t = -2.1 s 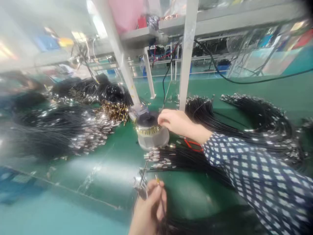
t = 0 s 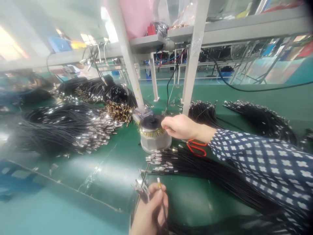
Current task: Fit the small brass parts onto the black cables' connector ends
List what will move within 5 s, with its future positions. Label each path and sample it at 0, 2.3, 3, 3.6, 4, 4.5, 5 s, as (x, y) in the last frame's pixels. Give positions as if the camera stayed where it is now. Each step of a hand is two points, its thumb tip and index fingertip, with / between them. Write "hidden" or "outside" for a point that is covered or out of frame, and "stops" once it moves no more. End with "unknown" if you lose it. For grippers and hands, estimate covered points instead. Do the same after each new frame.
left hand: (162, 189)/(163, 189) (161, 190)/(165, 190) (161, 190)/(164, 189) (162, 189)/(165, 189) (161, 189)/(164, 189) (161, 190)/(164, 189) (168, 193)/(169, 193)

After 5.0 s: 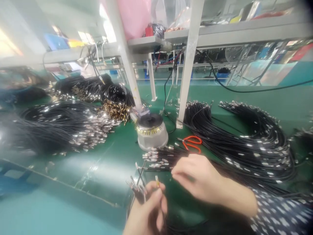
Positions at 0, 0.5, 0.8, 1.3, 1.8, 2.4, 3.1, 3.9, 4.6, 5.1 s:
bunch of black cables with metal connectors: (142, 196) (142, 208) (143, 213) (143, 210) outside outside (157, 217) (161, 234) (155, 213) (155, 216)
small brass-coloured strip: hidden (171, 205) (178, 208) (182, 186) (186, 180) (190, 172) hidden hidden hidden (176, 205)
left hand: (162, 188)/(163, 188) (170, 199)/(168, 214) (173, 205)/(171, 217) (166, 209)/(169, 211) outside outside (182, 219)/(181, 213) outside/(192, 227) (181, 210)/(174, 214) (182, 212)/(174, 218)
right hand: (174, 175)/(173, 179) (192, 209)/(176, 205) (185, 192)/(182, 192) (180, 184)/(185, 192) (184, 178)/(190, 185) (189, 169)/(193, 176) (180, 166)/(183, 175) (166, 191)/(169, 195) (178, 202)/(184, 203) (175, 200)/(182, 205)

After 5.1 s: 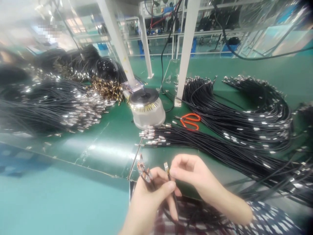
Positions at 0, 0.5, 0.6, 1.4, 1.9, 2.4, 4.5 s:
bunch of black cables with metal connectors: (150, 184) (150, 185) (150, 187) (148, 181) (148, 180) (149, 178) (160, 165)
left hand: (175, 181)/(168, 186) (177, 182)/(169, 188) (178, 183)/(170, 187) (169, 174)/(173, 188) (171, 176)/(169, 182) (175, 180)/(167, 181) (166, 168)/(164, 156)

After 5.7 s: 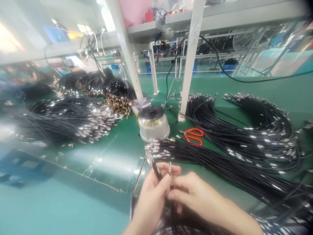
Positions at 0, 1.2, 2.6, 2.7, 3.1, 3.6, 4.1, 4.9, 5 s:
bunch of black cables with metal connectors: (159, 176) (154, 183) (149, 183) (149, 187) (151, 192) (149, 192) (149, 193) (152, 196) (152, 192)
small brass-coloured strip: hidden hidden hidden (159, 146) (180, 185) (178, 188) stops
left hand: (171, 173)/(171, 171) (179, 182)/(174, 179) (170, 177)/(168, 187) (171, 179)/(169, 189) (177, 187)/(174, 197) (178, 191)/(175, 202) (178, 191)/(176, 204) (181, 189)/(178, 196) (179, 187)/(178, 200)
right hand: (168, 196)/(172, 207) (171, 176)/(168, 167) (155, 131)/(157, 132) (159, 148)/(163, 150) (179, 191)/(187, 190) (178, 192)/(184, 192) (178, 191)/(184, 193) (181, 192)/(183, 192) (181, 191)/(183, 193)

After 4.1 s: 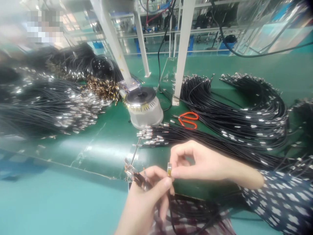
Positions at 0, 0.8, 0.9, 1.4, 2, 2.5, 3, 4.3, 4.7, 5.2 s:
bunch of black cables with metal connectors: (140, 181) (143, 184) (143, 180) (137, 177) (138, 177) (139, 176) (140, 174) (151, 167) (151, 168) (146, 171)
small brass-coloured strip: (170, 174) (169, 174) (169, 173) (166, 170) (165, 169) (165, 172) (162, 167) hidden hidden hidden
left hand: (171, 176)/(169, 188) (173, 175)/(171, 181) (171, 172)/(170, 184) (165, 165)/(167, 180) (167, 173)/(165, 179) (171, 177)/(164, 180) (169, 172)/(166, 179) (160, 168)/(162, 166) (165, 168)/(166, 167) (168, 169)/(165, 173)
right hand: (170, 176)/(176, 177) (174, 177)/(176, 177) (173, 176)/(176, 178) (166, 171)/(169, 170) (165, 168)/(171, 174) (165, 168)/(171, 174) (161, 161)/(165, 168) unknown

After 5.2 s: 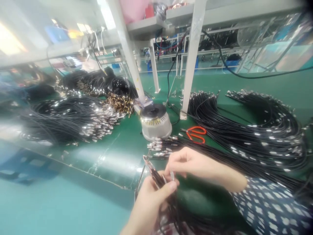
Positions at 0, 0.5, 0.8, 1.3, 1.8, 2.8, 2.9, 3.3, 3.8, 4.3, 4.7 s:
bunch of black cables with metal connectors: (158, 180) (155, 180) (155, 182) (157, 185) (157, 189) (156, 190) (156, 190) (152, 187) (152, 187) (154, 184) (155, 183)
small brass-coloured strip: hidden hidden hidden (178, 182) (174, 187) (173, 189) (173, 189) (173, 187) (172, 186) (170, 183) (168, 181)
left hand: (179, 180)/(176, 185) (173, 179)/(168, 184) (173, 181)/(169, 185) (177, 188)/(173, 190) (178, 192)/(173, 198) (179, 194)/(173, 196) (179, 193)/(172, 195) (171, 185)/(170, 193) (173, 185)/(171, 194) (175, 191)/(168, 194) (171, 185)/(169, 191)
right hand: (165, 164)/(167, 171) (158, 118)/(160, 123) (157, 119)/(159, 123) (176, 185)/(184, 186) (177, 193)/(183, 195) (180, 192)/(182, 194) (179, 193)/(182, 194) (176, 185)/(178, 191) (170, 187)/(175, 193) (171, 185)/(174, 189) (166, 181)/(173, 187)

